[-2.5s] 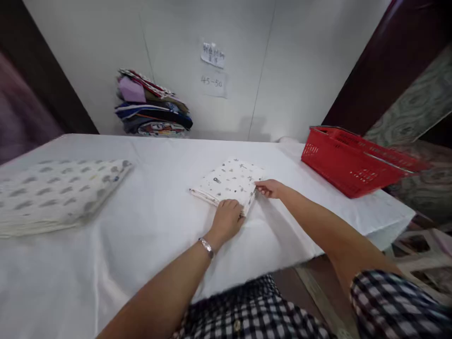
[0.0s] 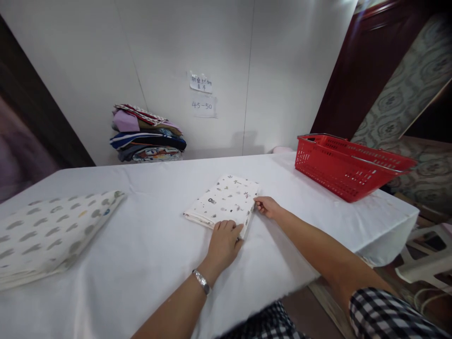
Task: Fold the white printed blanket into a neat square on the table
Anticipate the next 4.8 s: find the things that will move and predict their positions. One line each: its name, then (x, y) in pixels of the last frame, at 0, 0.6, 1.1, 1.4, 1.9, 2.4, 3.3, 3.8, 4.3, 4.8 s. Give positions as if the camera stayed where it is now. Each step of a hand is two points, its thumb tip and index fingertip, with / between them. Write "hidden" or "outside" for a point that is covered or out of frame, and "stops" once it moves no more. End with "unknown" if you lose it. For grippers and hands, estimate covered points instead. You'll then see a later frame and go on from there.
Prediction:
left hand: (240, 239)/(245, 230) (240, 240)/(245, 229) (240, 239)/(245, 229) (240, 239)/(245, 229) (240, 240)/(245, 230) (235, 239)/(243, 229) (219, 224)/(222, 220) stops
right hand: (254, 199)/(258, 201) (258, 186)/(259, 188) (255, 186)/(255, 189) (257, 184)/(257, 186) (258, 185)/(259, 189) (255, 187)/(255, 184) (246, 219)/(243, 220) stops

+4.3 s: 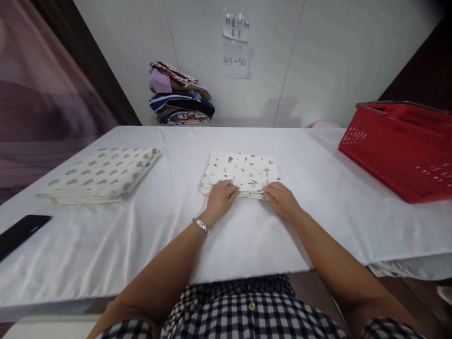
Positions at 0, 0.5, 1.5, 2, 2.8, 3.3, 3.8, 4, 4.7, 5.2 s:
left hand: (237, 192)/(240, 191) (236, 193)/(241, 190) (235, 195)/(239, 193) (222, 189)/(221, 194) (199, 184)/(199, 188) (208, 186)/(203, 188) (204, 186)/(201, 190) stops

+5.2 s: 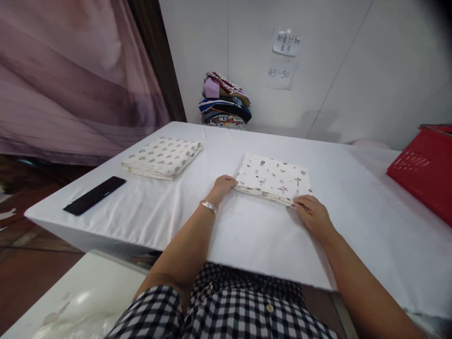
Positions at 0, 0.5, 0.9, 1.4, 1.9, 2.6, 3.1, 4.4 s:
right hand: (297, 204)/(293, 203) (297, 204)/(293, 203) (297, 204)/(293, 203) (297, 204)/(293, 202) (297, 204)/(292, 202) (297, 205)/(292, 203) (252, 185)/(248, 184) (242, 181)/(240, 184)

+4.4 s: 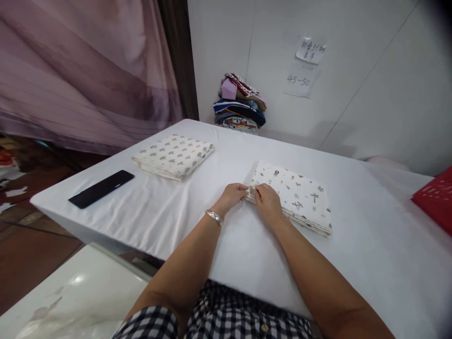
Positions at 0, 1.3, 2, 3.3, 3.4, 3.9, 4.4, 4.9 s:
right hand: (255, 190)/(252, 193) (253, 195)/(251, 194) (258, 199)/(253, 197) (330, 229)/(326, 223) (333, 231)/(328, 226) (330, 234)/(327, 231) (329, 235)/(327, 230) (279, 191)/(275, 183)

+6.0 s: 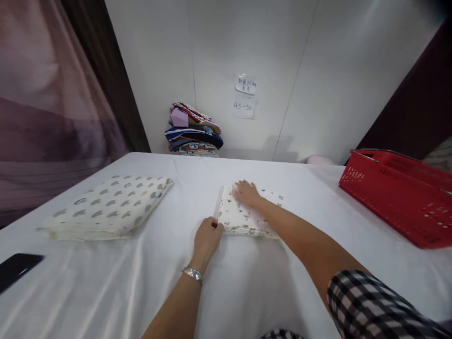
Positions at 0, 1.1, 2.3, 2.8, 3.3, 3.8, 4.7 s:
white blanket with small printed motifs: (252, 212) (269, 220) (256, 220) stops
left hand: (219, 225)/(218, 228) (248, 211)/(236, 204) (229, 228)/(219, 216) (233, 250)/(237, 238) (234, 249)/(234, 241) (230, 212)/(227, 211) (231, 212)/(228, 215)
right hand: (234, 191)/(236, 184) (292, 220)/(293, 227) (285, 248)/(284, 230) (285, 253)/(280, 232) (289, 258)/(281, 239) (256, 230)/(252, 217) (241, 202)/(232, 199)

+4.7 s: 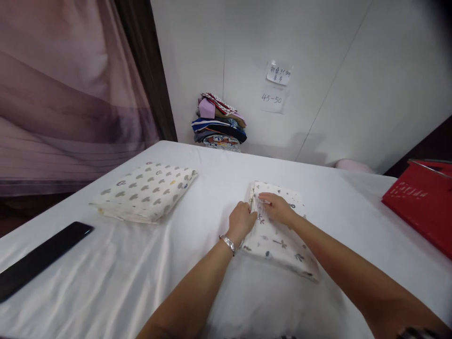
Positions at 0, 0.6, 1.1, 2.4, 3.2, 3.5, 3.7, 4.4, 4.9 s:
right hand: (265, 204)/(255, 199) (260, 201)/(253, 203) (260, 196)/(255, 197) (261, 194)/(252, 198) (261, 188)/(257, 192) (261, 186)/(256, 189) (263, 184)/(259, 187) stops

